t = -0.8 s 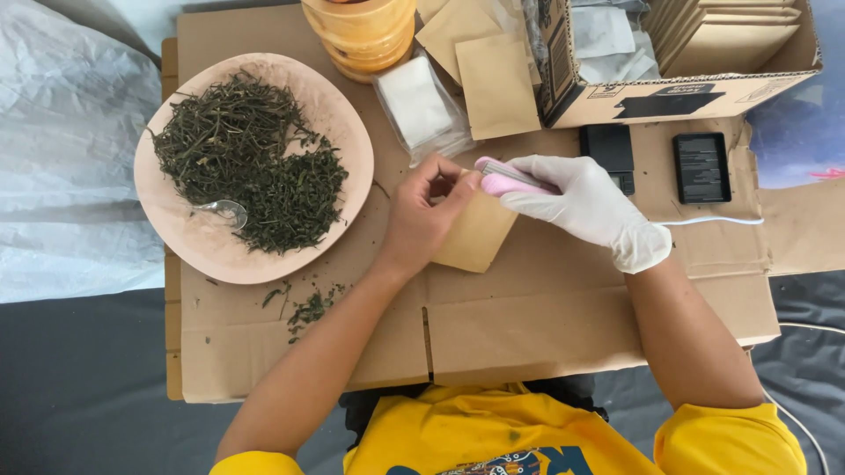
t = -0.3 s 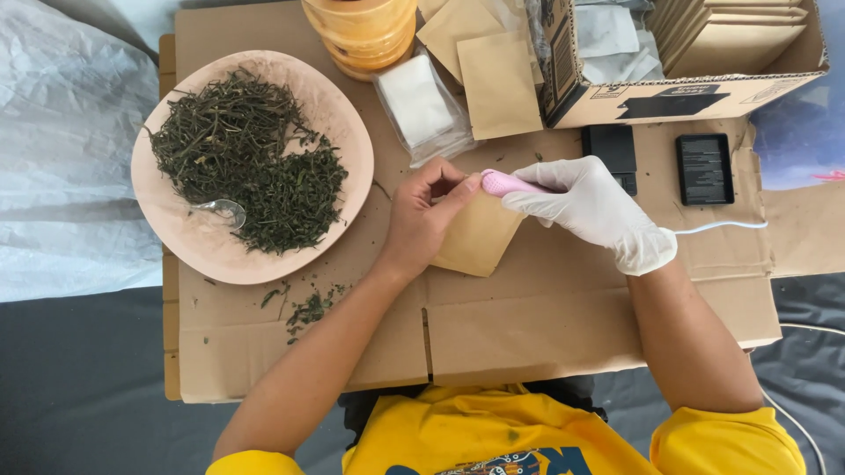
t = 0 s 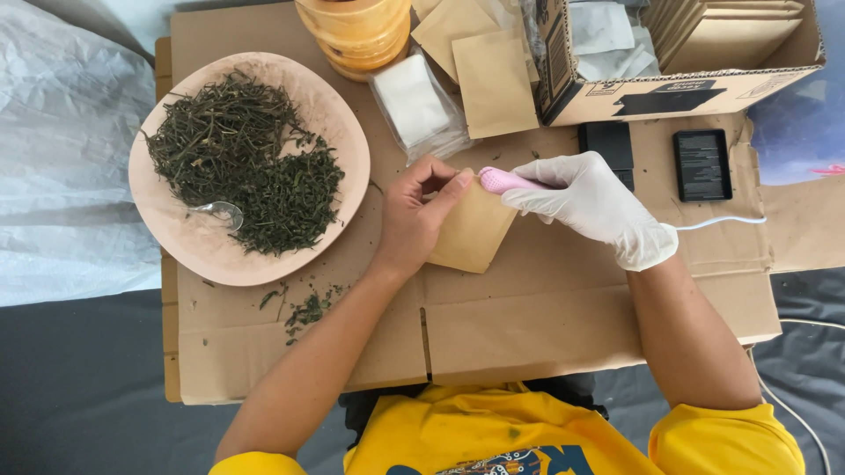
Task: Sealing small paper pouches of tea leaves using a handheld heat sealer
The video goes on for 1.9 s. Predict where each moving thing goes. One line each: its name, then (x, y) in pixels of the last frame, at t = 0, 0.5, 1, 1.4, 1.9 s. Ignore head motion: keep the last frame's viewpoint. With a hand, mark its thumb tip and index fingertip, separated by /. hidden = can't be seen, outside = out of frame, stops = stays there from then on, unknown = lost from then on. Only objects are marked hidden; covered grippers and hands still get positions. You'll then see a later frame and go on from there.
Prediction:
brown paper pouch: (470, 224) (464, 218) (457, 210) stops
left hand: (464, 175)/(460, 185) (454, 170)/(450, 178) (444, 162)/(440, 167) (472, 179)/(465, 178) (475, 182)/(469, 188)
right hand: (497, 204)/(500, 178) (500, 198)/(503, 174) (504, 193)/(510, 172) (503, 191)/(510, 166) (498, 197)/(508, 163)

